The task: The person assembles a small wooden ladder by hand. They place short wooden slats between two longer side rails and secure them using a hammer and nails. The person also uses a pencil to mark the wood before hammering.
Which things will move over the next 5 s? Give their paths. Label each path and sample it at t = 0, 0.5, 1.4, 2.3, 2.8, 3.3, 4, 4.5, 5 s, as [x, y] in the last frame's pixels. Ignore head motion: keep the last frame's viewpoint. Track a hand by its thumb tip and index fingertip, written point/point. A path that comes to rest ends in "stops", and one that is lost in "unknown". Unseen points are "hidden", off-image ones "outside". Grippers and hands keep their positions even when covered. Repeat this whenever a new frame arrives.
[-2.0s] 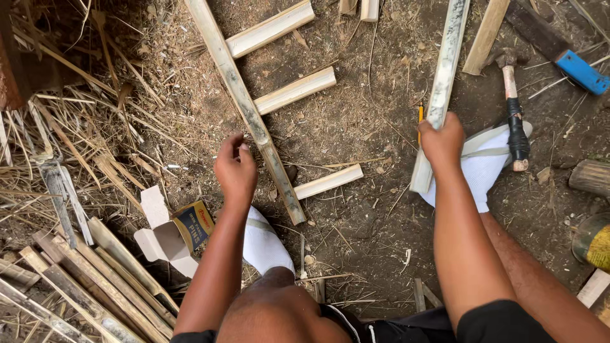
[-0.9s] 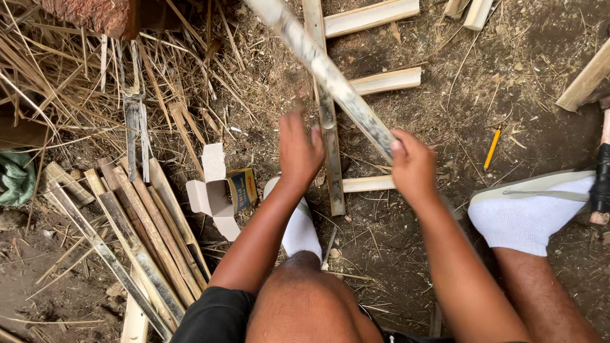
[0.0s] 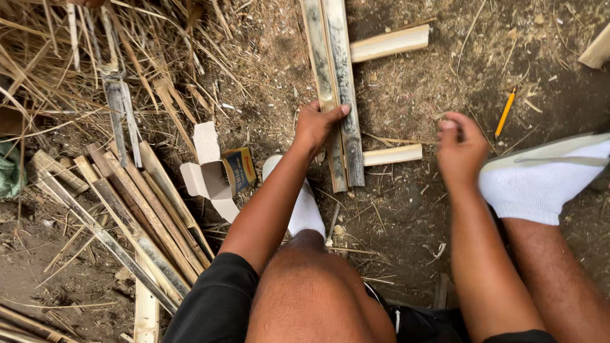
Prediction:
long bamboo slat with dark speckles: [341, 52] [349, 98] [352, 118] [341, 87] [339, 87] [339, 79] [333, 39] [333, 37] [334, 27]
bamboo rail with three rungs: [320, 57] [329, 93] [334, 108] [321, 87] [321, 89] [319, 80] [313, 59] [312, 57] [317, 62]
yellow pencil: [504, 113] [504, 113] [479, 107] [358, 186] [355, 188] [370, 174] [341, 101] [341, 101] [344, 36]
left hand: [347, 111]/[341, 106] [351, 112]/[342, 105] [350, 115]/[344, 111] [343, 115]/[335, 111] [344, 117]/[336, 112] [344, 116]/[337, 111] [338, 126]/[329, 122] [343, 124]/[336, 117] [345, 123]/[333, 121]
right hand: [448, 123]/[448, 115] [479, 148]/[486, 138] [481, 130]/[481, 128] [347, 177]/[352, 175] [346, 178]/[353, 177] [356, 161]/[363, 159] [332, 89]/[339, 85] [332, 87]/[340, 85] [331, 25]/[341, 17]

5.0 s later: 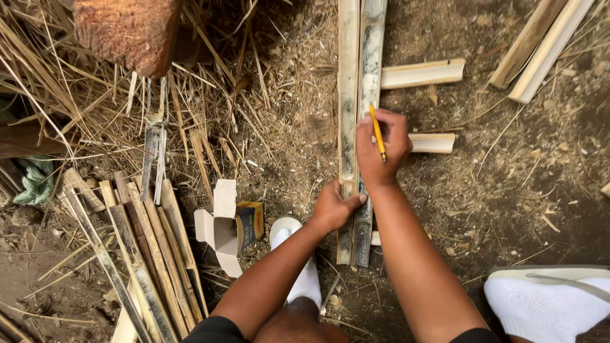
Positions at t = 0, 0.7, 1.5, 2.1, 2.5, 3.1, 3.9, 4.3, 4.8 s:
long bamboo slat with dark speckles: [368, 112] [367, 93] [363, 109] [388, 111] [416, 116] [407, 152] [393, 120] [378, 110] [389, 102]
bamboo rail with three rungs: [348, 138] [343, 121] [345, 127] [336, 127] [335, 109] [325, 130] [325, 130] [325, 130] [311, 117]
yellow pencil: [377, 133] [356, 106] [417, 166] [451, 260] [470, 234] outside stops
left hand: [364, 197]/[353, 192] [360, 193]/[354, 182] [361, 195]/[359, 186] [331, 171]/[334, 176] [333, 147]/[334, 154] [232, 235]/[231, 227] [252, 215]/[249, 211] [284, 186]/[283, 178] [312, 167]/[307, 166]
right hand: [367, 119]/[377, 116] [357, 98]/[363, 99] [375, 142]/[384, 135] [396, 214]/[403, 218] [415, 185]/[426, 188] [552, 221]/[572, 201] [373, 248]/[392, 228] [368, 221]/[391, 202] [370, 219]/[386, 205]

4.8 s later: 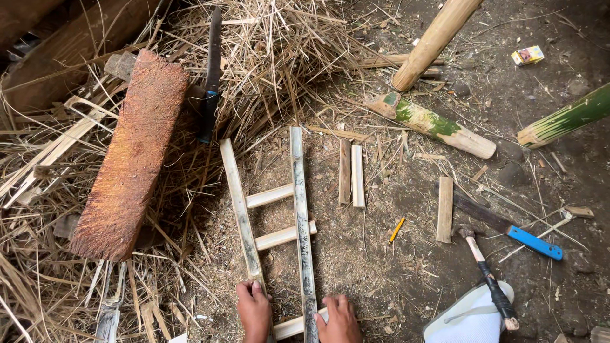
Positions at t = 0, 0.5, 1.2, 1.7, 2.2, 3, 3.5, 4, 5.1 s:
long bamboo slat with dark speckles: [302, 227] [310, 219] [319, 204] [324, 179] [328, 224] [334, 238] [335, 245] [336, 248] [340, 247]
bamboo rail with three rungs: [248, 244] [253, 235] [262, 208] [266, 193] [278, 220] [278, 220] [283, 226] [281, 237] [281, 237]
claw hammer with black taped handle: [485, 270] [485, 270] [485, 270] [485, 270] [485, 270] [485, 270] [485, 270] hidden [454, 301]
left hand: [257, 282]/[255, 286] [264, 276]/[264, 281] [262, 243]/[263, 247] [269, 242]/[265, 239] [323, 253]/[323, 251] [331, 261]/[327, 261] [308, 257]/[311, 253] [320, 271]/[322, 266] [341, 276]/[343, 275]
right hand: [317, 317]/[327, 301] [322, 311]/[324, 300] [334, 285]/[334, 275] [342, 274]/[345, 266] [336, 297]/[339, 297] [342, 304]/[343, 305] [342, 302]/[343, 303] [343, 302]/[343, 303] [484, 282]/[487, 287]

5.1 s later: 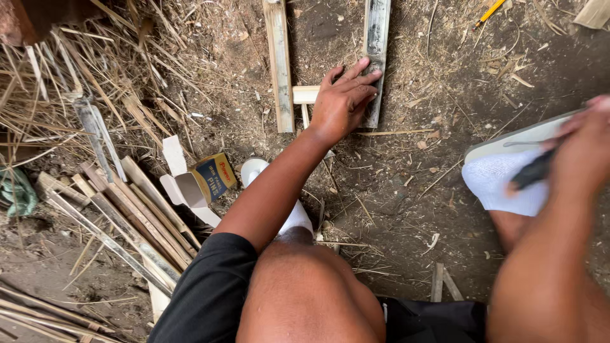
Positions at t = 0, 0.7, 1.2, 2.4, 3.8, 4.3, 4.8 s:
long bamboo slat with dark speckles: [376, 43] [376, 42] [375, 39] [366, 47] [372, 21] [373, 18] [377, 17]
claw hammer with black taped handle: [551, 160] [406, 146] [407, 113] [408, 134] [395, 125] [432, 158] [436, 153]
left hand: [372, 95]/[376, 94] [372, 99]/[374, 94] [361, 81]/[364, 59] [373, 63]/[369, 59] [376, 63]/[364, 62] [378, 60]/[363, 65] [381, 73]/[370, 71]
right hand: [603, 111]/[599, 117] [395, 148]/[405, 130] [375, 118]/[388, 120] [388, 139]/[393, 141] [388, 134]/[393, 125] [397, 148]/[395, 137] [422, 163]/[420, 159]

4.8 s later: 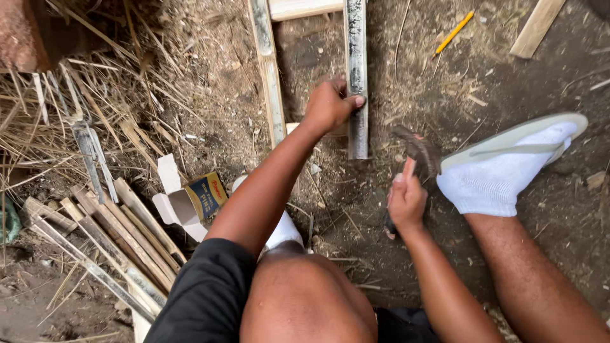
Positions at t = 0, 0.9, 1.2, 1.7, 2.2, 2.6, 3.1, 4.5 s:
long bamboo slat with dark speckles: [356, 55] [359, 93] [357, 89] [355, 84] [356, 81] [356, 81] [353, 79] [323, 48]
bamboo rail with three rungs: [267, 57] [267, 57] [267, 57] [267, 57] [267, 57] [267, 57] [267, 57] [242, 77]
claw hammer with black taped handle: [410, 170] [415, 137] [415, 137] [415, 137] [415, 137] [414, 131] [405, 134] [365, 72]
blue and yellow cardboard pin box: [196, 200] [206, 196] [203, 199] [200, 201] [206, 186] [193, 190] stops
left hand: [361, 100]/[351, 99] [192, 200]/[189, 197] [196, 205]/[195, 203] [198, 208]/[195, 202] [214, 189]/[210, 177] [331, 101]/[333, 93] [350, 93]/[350, 87] [244, 59]/[229, 57]
right hand: [398, 178]/[396, 176] [348, 123]/[375, 102] [345, 118]/[365, 100] [344, 117]/[367, 95] [384, 110]/[388, 97] [407, 148]/[424, 138] [396, 145]/[394, 144] [341, 88]/[355, 85]

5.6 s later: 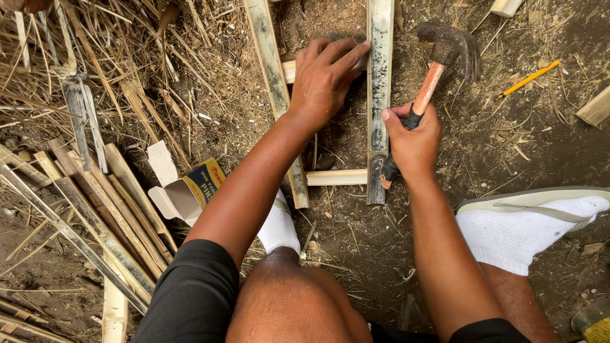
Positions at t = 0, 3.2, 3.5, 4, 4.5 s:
long bamboo slat with dark speckles: [379, 65] hidden hidden [380, 92] [378, 83]
claw hammer with black taped handle: [422, 100] [439, 168] [443, 167] [401, 138] [394, 125]
right hand: [386, 113]/[401, 112] [425, 196]/[444, 191] [430, 200]/[447, 192] [399, 177]/[385, 167] [385, 159]/[377, 157]

